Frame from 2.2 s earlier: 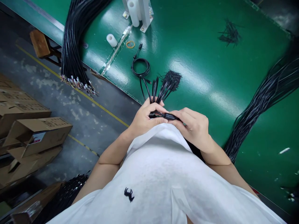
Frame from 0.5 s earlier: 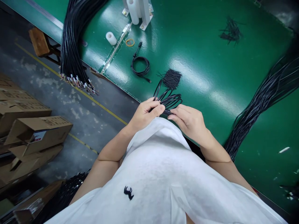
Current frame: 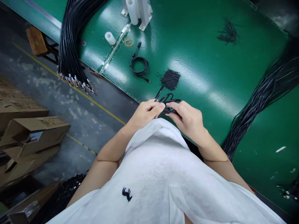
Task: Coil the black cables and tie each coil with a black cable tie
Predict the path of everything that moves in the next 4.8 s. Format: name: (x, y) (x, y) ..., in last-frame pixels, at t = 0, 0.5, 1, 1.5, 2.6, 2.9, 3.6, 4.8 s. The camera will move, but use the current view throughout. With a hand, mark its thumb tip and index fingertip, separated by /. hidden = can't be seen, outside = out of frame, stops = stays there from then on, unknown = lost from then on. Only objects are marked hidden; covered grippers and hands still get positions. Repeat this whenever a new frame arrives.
loosely looped black cable: (166, 103) (165, 102) (166, 105) (164, 107) (145, 98) (143, 97) (137, 87) (150, 96)
left hand: (165, 103)/(154, 118) (167, 108)/(166, 106) (167, 106)/(164, 113) (158, 95)/(162, 96) (128, 74)/(127, 63) (125, 72)/(123, 58) (151, 99)/(111, 51) (162, 109)/(135, 68)
right hand: (169, 113)/(166, 107) (168, 114)/(169, 110) (168, 113)/(171, 114) (181, 104)/(181, 91) (154, 117)/(152, 116) (156, 116)/(153, 118) (166, 107)/(159, 121) (165, 103)/(165, 122)

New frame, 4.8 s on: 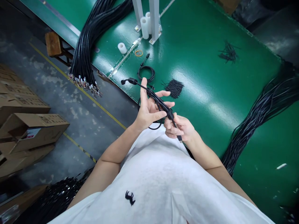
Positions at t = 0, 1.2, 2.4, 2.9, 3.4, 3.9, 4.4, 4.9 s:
loosely looped black cable: (156, 103) (150, 104) (142, 94) (149, 87) (148, 86) (127, 88) (121, 100) (117, 76)
coiled black USB cable: (146, 73) (146, 73) (146, 73) (146, 73) (146, 73) (146, 73) (151, 77) (130, 76)
left hand: (168, 115)/(145, 76) (166, 99)/(151, 81) (157, 95)/(153, 83) (157, 89)/(160, 85) (157, 89)/(158, 82) (129, 90)/(125, 84) (118, 96)/(119, 101) (132, 84)/(134, 74)
right hand: (169, 110)/(168, 128) (169, 111)/(167, 109) (165, 110)/(163, 112) (165, 103)/(161, 110) (162, 99)/(159, 106) (158, 89)/(159, 92) (147, 86)/(147, 84) (151, 102)/(154, 107)

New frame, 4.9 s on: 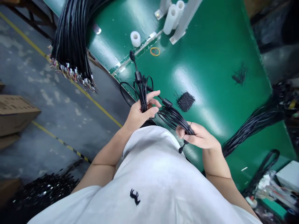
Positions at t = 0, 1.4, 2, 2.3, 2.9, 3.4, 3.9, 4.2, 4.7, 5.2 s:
loosely looped black cable: (140, 92) (166, 129) (163, 128) (166, 127) (167, 125) (169, 128) (176, 128) (167, 117) (170, 118) (166, 119)
coiled black USB cable: (175, 118) (206, 170) (210, 162) (203, 159) (192, 161) (226, 151) (225, 155) (211, 147) (216, 144) (210, 143)
left hand: (160, 108)/(158, 92) (188, 148)/(184, 120) (187, 149)/(182, 121) (189, 152)/(185, 124) (191, 144)/(184, 123) (182, 142)/(180, 132) (194, 153)/(191, 140) (186, 142)/(187, 137) (184, 140)/(185, 133) (182, 138)/(183, 134)
right hand: (182, 137)/(182, 139) (184, 159)/(185, 160) (186, 151)/(186, 153) (184, 150)/(184, 152) (180, 153)/(181, 153) (214, 139)/(208, 131) (207, 145)/(203, 138) (199, 139)/(198, 132) (197, 143)/(201, 136) (197, 139)/(200, 132)

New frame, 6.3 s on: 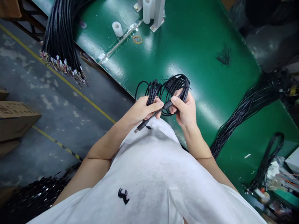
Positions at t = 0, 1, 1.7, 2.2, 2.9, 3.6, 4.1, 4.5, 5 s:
loosely looped black cable: (151, 93) (148, 93) (121, 91) (116, 65) (149, 90) (141, 105) (140, 102) (137, 101) (138, 101)
coiled black USB cable: (176, 92) (166, 90) (155, 60) (147, 68) stops
left hand: (168, 102)/(160, 110) (160, 96)/(160, 112) (100, 88)/(121, 102) (84, 58)/(99, 62) (165, 119)/(168, 79) (161, 126)/(160, 93) (161, 123)/(158, 93) (159, 118)/(157, 94) (161, 116)/(157, 94)
right hand: (170, 96)/(177, 97) (158, 87)/(167, 94) (141, 62)/(148, 60) (142, 117)/(141, 104) (163, 117)/(163, 113) (160, 124)/(161, 120) (162, 121)/(161, 116) (161, 119)/(161, 119) (169, 109)/(162, 124)

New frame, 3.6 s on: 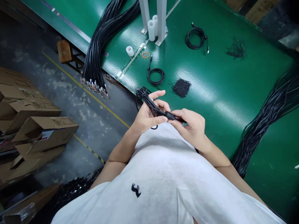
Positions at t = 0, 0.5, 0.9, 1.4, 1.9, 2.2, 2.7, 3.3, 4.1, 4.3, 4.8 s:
loosely looped black cable: (149, 105) (149, 102) (146, 102) (147, 101) (149, 101) (149, 101) (147, 103) (146, 99) (134, 100) (136, 97) (135, 97)
left hand: (169, 121)/(165, 92) (168, 119)/(164, 93) (166, 115)/(163, 94) (168, 113)/(164, 94) (167, 113)/(164, 95) (167, 115)/(164, 95) (163, 115)/(161, 96) (158, 108)/(157, 96) (149, 104)/(145, 93) (150, 103)/(147, 92) (152, 103)/(147, 92)
right hand: (168, 121)/(169, 117) (170, 118)/(169, 114) (168, 116)/(169, 117) (174, 106)/(171, 121) (171, 112)/(169, 122) (170, 113)/(170, 121) (165, 115)/(168, 114) (161, 110)/(165, 110) (150, 106)/(156, 108) (150, 103)/(158, 108) (156, 91)/(159, 110)

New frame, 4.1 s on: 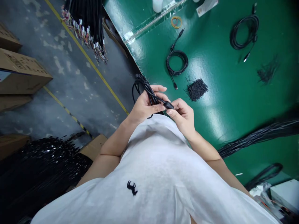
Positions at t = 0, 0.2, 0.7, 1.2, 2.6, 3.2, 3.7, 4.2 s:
left hand: (167, 109)/(164, 89) (169, 108)/(166, 89) (172, 109)/(168, 90) (172, 111)/(170, 92) (171, 119)/(169, 94) (175, 114)/(173, 89) (171, 109)/(167, 86) (160, 105)/(157, 89)
right hand: (166, 110)/(169, 112) (169, 109)/(171, 113) (182, 97)/(173, 117) (179, 99)/(176, 119) (170, 118)/(169, 118) (180, 107)/(174, 119) (170, 108)/(169, 112) (178, 89)/(174, 94)

